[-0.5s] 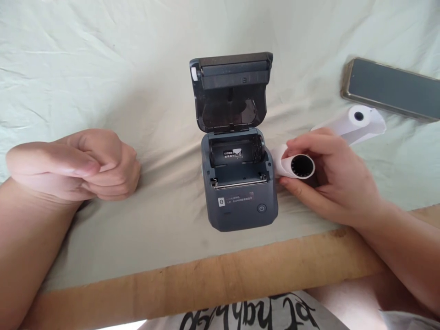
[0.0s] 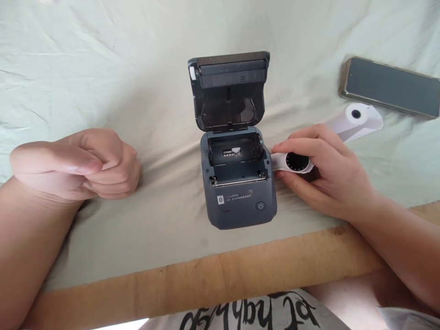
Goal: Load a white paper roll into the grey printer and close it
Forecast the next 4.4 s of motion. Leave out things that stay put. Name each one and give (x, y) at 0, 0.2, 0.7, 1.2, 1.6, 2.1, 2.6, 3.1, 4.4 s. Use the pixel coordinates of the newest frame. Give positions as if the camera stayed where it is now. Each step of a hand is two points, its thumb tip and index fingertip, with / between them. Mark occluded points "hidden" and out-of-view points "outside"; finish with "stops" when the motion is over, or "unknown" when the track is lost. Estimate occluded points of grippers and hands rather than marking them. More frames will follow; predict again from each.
grey label printer: (237, 172) (237, 172) (238, 174) (241, 179) (241, 176) (242, 171) (243, 175) (243, 176) (245, 179)
thin white paper roll with wide black core: (291, 162) (320, 151) (299, 157) (254, 148) (240, 172) (245, 180) (250, 199) (246, 200) (246, 200)
left hand: (111, 168)/(66, 160) (119, 169)/(64, 166) (210, 213)/(218, 158) (211, 222)/(207, 143) (209, 216)/(223, 163) (205, 215)/(238, 204) (206, 216)/(237, 205) (204, 208)/(226, 170) (224, 235)/(217, 150)
right hand: (279, 167)/(269, 151) (305, 160)/(296, 130) (282, 171)/(283, 131) (250, 162)/(257, 163) (246, 183)/(244, 197) unknown

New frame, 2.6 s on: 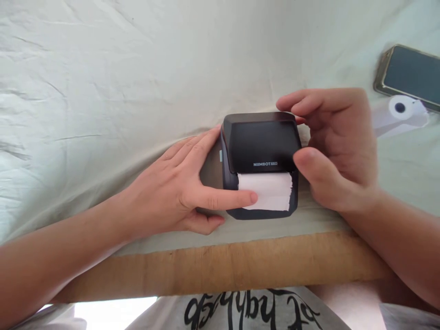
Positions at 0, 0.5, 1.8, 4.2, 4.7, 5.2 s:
thin white paper roll with wide black core: (265, 191) (263, 191) (263, 191) hidden (420, 120) (429, 123)
thick white paper roll with narrow core: (395, 115) (395, 115) (395, 115) (395, 115) (395, 115) (396, 128)
left hand: (216, 205)/(254, 195) (216, 196)/(246, 158) (236, 224)/(237, 136) (237, 220)/(234, 146) (237, 214)/(230, 140) (233, 210)/(229, 140)
right hand: (290, 153)/(281, 120) (264, 163)/(256, 128) (275, 156)/(268, 131) unknown

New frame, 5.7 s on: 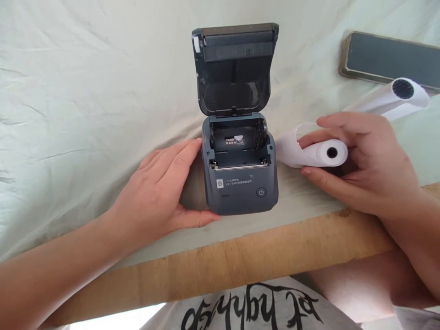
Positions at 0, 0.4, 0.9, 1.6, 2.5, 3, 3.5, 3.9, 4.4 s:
thick white paper roll with narrow core: (316, 152) (326, 151) (317, 150) (318, 159) (328, 150) hidden (224, 148) (232, 169) (241, 179)
left hand: (219, 210)/(206, 141) (219, 205)/(207, 141) (218, 204)/(207, 142) (217, 201)/(206, 143) (223, 207)/(216, 140) (223, 206)/(210, 139) (224, 216)/(213, 143) (220, 215)/(232, 169) (214, 202)/(234, 186)
right hand: (299, 169)/(301, 123) (292, 172)/(323, 102) (297, 174)/(329, 107) (292, 173)/(288, 143) (303, 155)/(324, 126) (249, 168)/(281, 157) (245, 130)/(252, 140) (243, 189)/(242, 187) (288, 104)/(264, 91)

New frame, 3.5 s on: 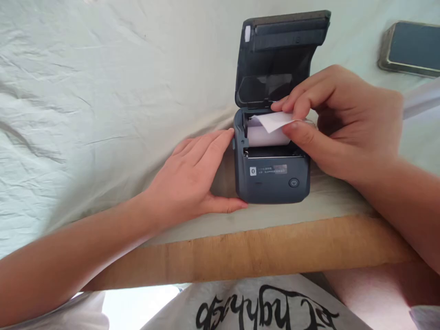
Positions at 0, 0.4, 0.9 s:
thick white paper roll with narrow core: (269, 130) (274, 152) (275, 165)
left hand: (247, 205)/(241, 133) (247, 202)/(263, 158) (240, 190)/(263, 175)
right hand: (279, 119)/(287, 129) (277, 176)/(274, 175) (347, 84)/(305, 79)

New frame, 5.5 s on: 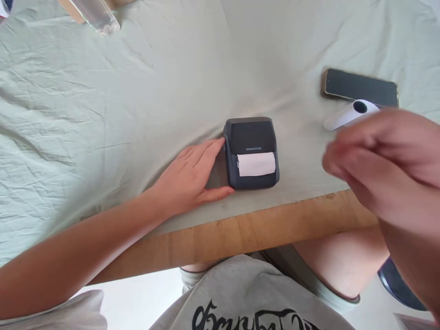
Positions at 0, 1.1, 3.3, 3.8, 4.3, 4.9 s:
thin white paper roll with wide black core: (351, 115) (351, 115) (350, 118) (361, 113) (320, 121) (246, 137)
left hand: (233, 189)/(229, 141) (228, 195)/(230, 136) (226, 189)/(234, 133) (226, 188)/(233, 136) stops

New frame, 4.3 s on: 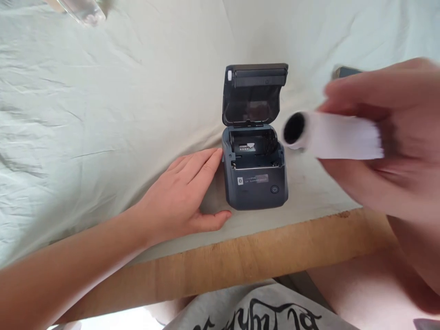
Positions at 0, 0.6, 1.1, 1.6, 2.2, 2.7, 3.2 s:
thin white paper roll with wide black core: (333, 128) (250, 148) (259, 167) (263, 182) stops
left hand: (223, 206)/(232, 150) (225, 208)/(232, 148) (225, 210)/(249, 190) (225, 208)/(250, 194) (220, 202)/(243, 170) (225, 204)/(235, 145) (221, 200)/(239, 148)

